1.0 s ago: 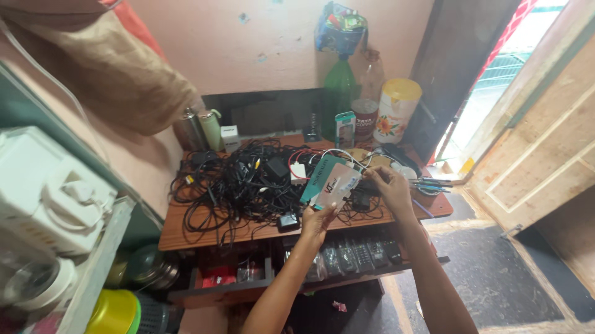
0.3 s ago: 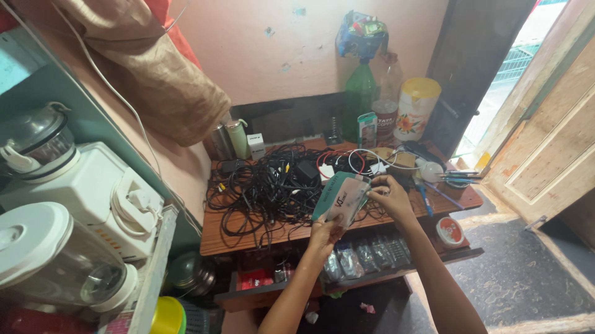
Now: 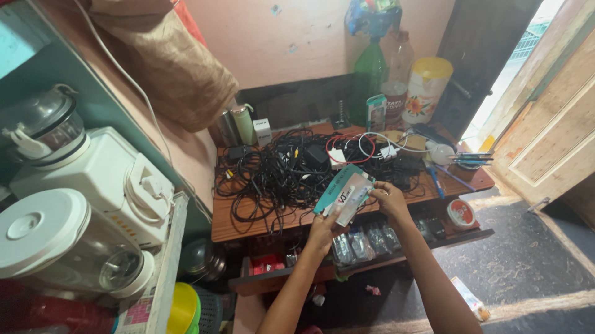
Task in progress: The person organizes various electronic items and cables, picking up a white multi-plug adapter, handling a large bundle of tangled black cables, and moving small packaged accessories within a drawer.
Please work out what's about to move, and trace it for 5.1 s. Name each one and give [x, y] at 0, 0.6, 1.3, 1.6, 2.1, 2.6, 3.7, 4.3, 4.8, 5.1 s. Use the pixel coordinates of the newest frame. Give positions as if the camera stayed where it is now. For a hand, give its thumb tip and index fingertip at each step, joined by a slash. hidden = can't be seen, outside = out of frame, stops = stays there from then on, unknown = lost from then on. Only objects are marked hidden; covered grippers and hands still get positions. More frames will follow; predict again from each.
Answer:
teal and white accessory packet: [345, 195] [334, 209] [298, 234] [268, 263] [277, 252] [289, 248] stops
small silver USB drive: hidden hidden hidden hidden hidden [338, 240] [466, 233] [482, 218] [470, 212] hidden
round red and white lid: [461, 212] [461, 212] [461, 212] [461, 212] [461, 212] [461, 212] [461, 212] [465, 208] [459, 198] [452, 199]
left hand: [339, 211]/[339, 207] [309, 215]/[313, 212] [274, 240]/[277, 233] [244, 265]/[251, 259] [259, 248]/[262, 242] [264, 245]/[265, 246] [449, 220]/[446, 205] [474, 226]/[470, 193] [460, 203]/[461, 192] [456, 202]/[458, 190]
right hand: [371, 193]/[371, 186] [361, 211]/[358, 204] [325, 231]/[325, 230] [306, 256]/[303, 254] [314, 244]/[310, 239] [354, 226]/[331, 224] [468, 224]/[465, 214] [483, 223]/[483, 213] [476, 221]/[471, 209] [470, 216]/[463, 206]

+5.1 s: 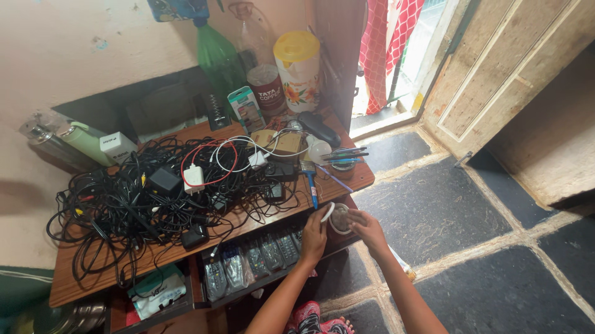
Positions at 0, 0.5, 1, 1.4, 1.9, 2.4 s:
round red and white lid: [327, 212] [344, 217] stops
left hand: [326, 219]/[328, 205] [337, 231]/[345, 209] [340, 223]/[334, 207] [341, 226]/[335, 206] [339, 232]/[336, 212] [338, 234]/[334, 222]
right hand: [353, 224]/[350, 211] [355, 219]/[355, 214] [352, 227]/[353, 207] [345, 231]/[350, 206] [348, 233]/[350, 209] [341, 231]/[351, 200]

